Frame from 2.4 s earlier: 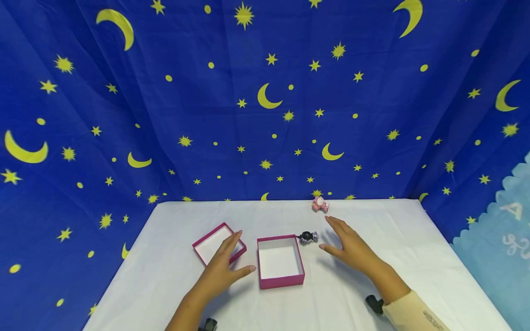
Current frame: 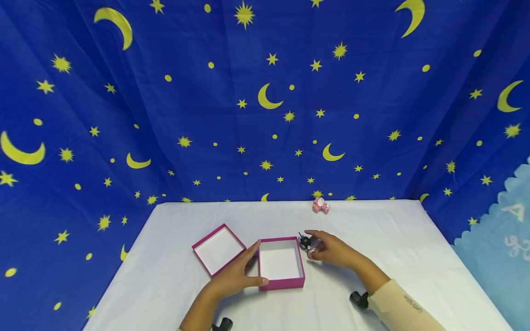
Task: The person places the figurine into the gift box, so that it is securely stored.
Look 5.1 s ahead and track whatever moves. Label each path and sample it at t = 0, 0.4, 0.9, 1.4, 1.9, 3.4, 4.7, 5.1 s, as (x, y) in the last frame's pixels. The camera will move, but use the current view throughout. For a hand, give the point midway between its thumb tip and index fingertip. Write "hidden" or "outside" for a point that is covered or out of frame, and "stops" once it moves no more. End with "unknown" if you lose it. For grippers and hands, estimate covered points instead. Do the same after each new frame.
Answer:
black and purple Kuromi figurine: (306, 243) (307, 243) (309, 245) (309, 241) (309, 240) (298, 247) (277, 256) (272, 261)
right hand: (305, 244) (304, 248) (307, 249) (307, 245) (308, 245) (296, 250) (276, 259) (271, 262)

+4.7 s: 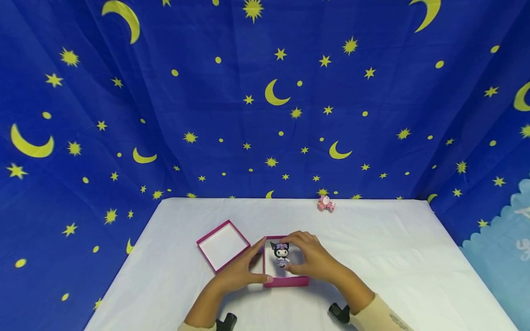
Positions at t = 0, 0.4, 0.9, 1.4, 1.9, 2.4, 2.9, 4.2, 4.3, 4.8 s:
black and purple Kuromi figurine: (282, 254) (277, 259) (275, 261) stops
right hand: (280, 256) (276, 260) (274, 264) (273, 264) (272, 257) (278, 250) (288, 241) (314, 210) (315, 208) (321, 202)

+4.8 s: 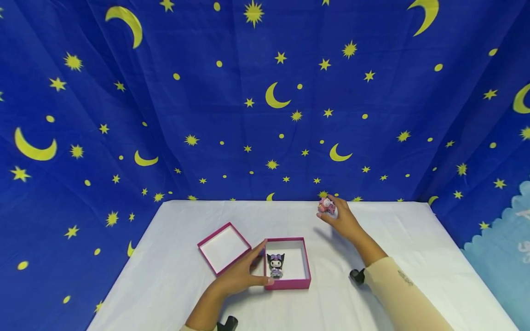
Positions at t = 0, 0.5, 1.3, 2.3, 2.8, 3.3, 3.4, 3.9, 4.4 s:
pink and white figurine: (326, 206) (326, 206) (326, 206) (326, 215) (325, 219) (325, 221) (324, 222) (320, 228) (314, 233)
right hand: (322, 204) (324, 203) (322, 206) (323, 214) (322, 218) (322, 220) (321, 221) (315, 228) (309, 234)

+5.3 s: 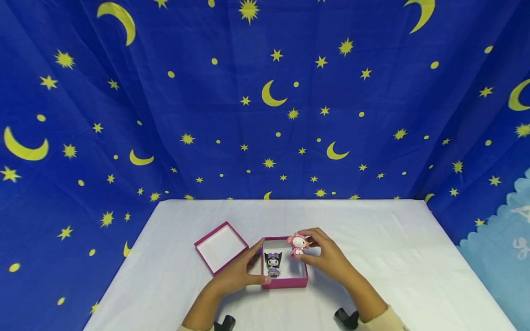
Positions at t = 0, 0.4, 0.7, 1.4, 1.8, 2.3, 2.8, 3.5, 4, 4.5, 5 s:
pink and white figurine: (299, 245) (292, 252) (291, 255) (291, 260) stops
left hand: (265, 258) (265, 258) (265, 258) (265, 257) (265, 258) (265, 258) (264, 258) (247, 248) (241, 259) (239, 266) (236, 258)
right hand: (295, 246) (288, 252) (287, 255) (287, 262) (287, 262) (286, 262) (290, 257) (298, 258) stops

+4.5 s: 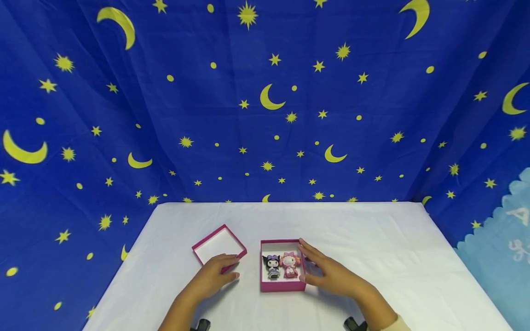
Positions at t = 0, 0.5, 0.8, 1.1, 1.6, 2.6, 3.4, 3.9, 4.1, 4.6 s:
magenta gift box lid: (219, 249) (217, 246) (214, 243) (217, 238) (226, 233) (250, 236) (265, 247) (272, 253) (275, 254) (277, 257)
left hand: (237, 268) (235, 261) (228, 248) (221, 241) (221, 231) (232, 231) (246, 238) (253, 245) (256, 247) (261, 251)

